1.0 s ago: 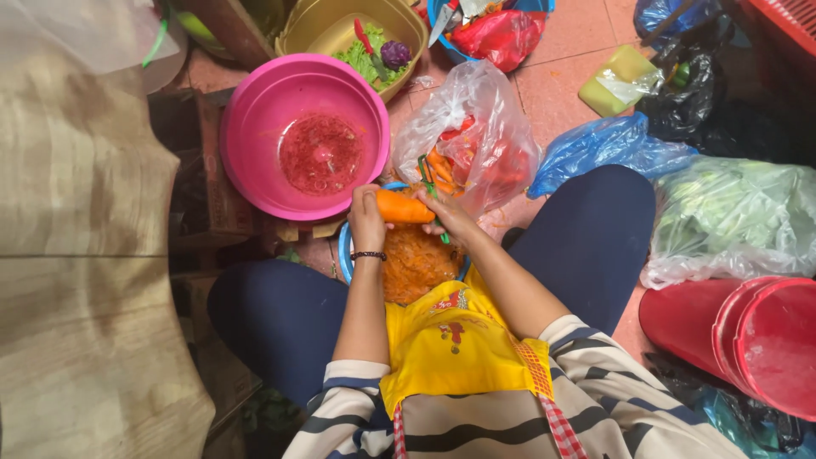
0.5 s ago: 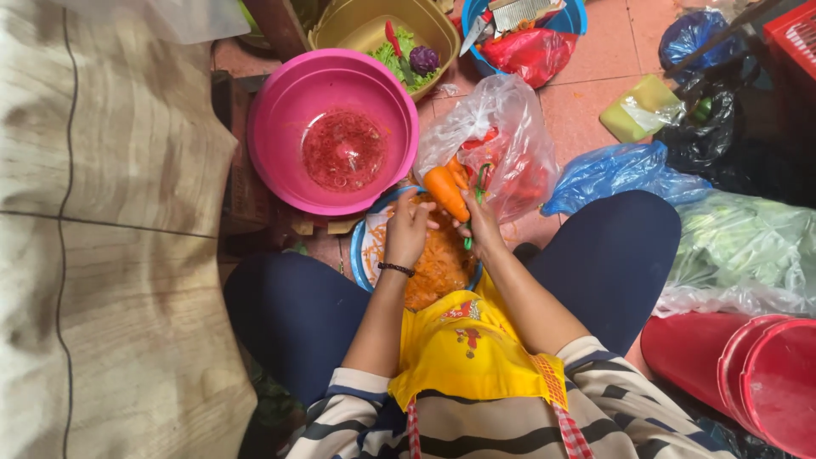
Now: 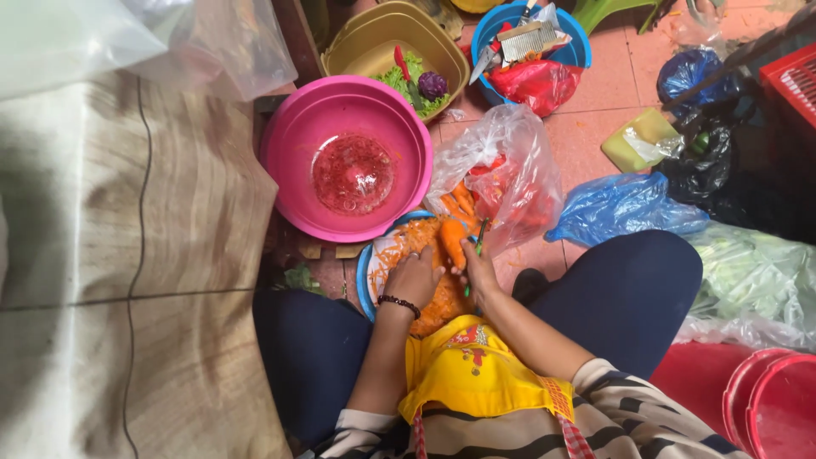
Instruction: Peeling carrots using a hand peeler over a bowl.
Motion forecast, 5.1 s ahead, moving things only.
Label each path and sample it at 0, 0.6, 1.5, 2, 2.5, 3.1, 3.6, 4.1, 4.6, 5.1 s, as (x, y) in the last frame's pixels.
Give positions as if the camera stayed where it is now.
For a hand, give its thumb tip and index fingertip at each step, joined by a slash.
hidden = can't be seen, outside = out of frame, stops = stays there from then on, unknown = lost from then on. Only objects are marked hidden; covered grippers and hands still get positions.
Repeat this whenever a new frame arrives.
large peeled carrot: (454, 242) (518, 8) hidden hidden hidden hidden hidden hidden hidden hidden
green hand peeler: (476, 255) (542, 17) (460, 261) (524, 191) (506, 201) (502, 205) (527, 208) (571, 208) (591, 170) (592, 161)
clear plastic bag of carrots: (497, 179) (497, 179) (497, 179) (485, 188) (488, 195) (488, 187) (484, 188) (506, 196) (507, 182) (502, 183)
left hand: (441, 269)/(427, 251) (429, 266)/(414, 247) (440, 284)/(428, 275) (421, 288)/(411, 271) (445, 281)/(433, 266) (475, 229)/(483, 215) (478, 217)/(489, 209) (453, 184)/(454, 179) (479, 190)/(483, 189) (479, 224)/(486, 212)
right hand: (465, 237)/(469, 243) (539, 29)/(531, 37) (465, 269)/(468, 270) (531, 203)/(539, 200) (503, 205)/(502, 203) (490, 220)/(492, 217) (518, 222)/(512, 216) (548, 220)/(554, 228) (546, 202)/(549, 197) (551, 201)/(547, 199)

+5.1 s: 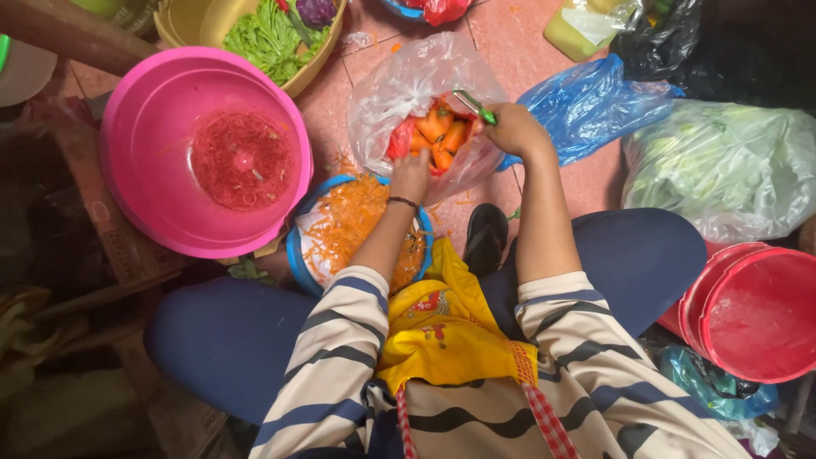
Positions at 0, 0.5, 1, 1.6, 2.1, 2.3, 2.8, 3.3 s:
green hand peeler: (478, 108) (466, 125) (448, 133) (412, 176) (331, 256) (328, 289) stops
clear plastic bag of carrots: (428, 117) (432, 119) (428, 119) (423, 120) (419, 107) (413, 111) (420, 109) (419, 93)
blue bowl of carrot peels: (358, 238) (358, 238) (358, 238) (358, 238) (358, 238) (358, 238) (336, 247) (353, 237)
left hand: (421, 165)/(425, 151) (450, 162)/(427, 156) (428, 159)/(420, 133) (417, 164)/(400, 136) (335, 198)/(331, 189) (276, 247)/(270, 251) (288, 256)/(279, 260) (318, 255)/(318, 263)
right hand: (485, 128)/(482, 126) (483, 144)/(483, 135) (471, 134)/(467, 118) (426, 132)/(433, 120) (374, 215)/(369, 200) (388, 180)/(397, 170) (435, 154)/(487, 132) (470, 146)/(474, 142)

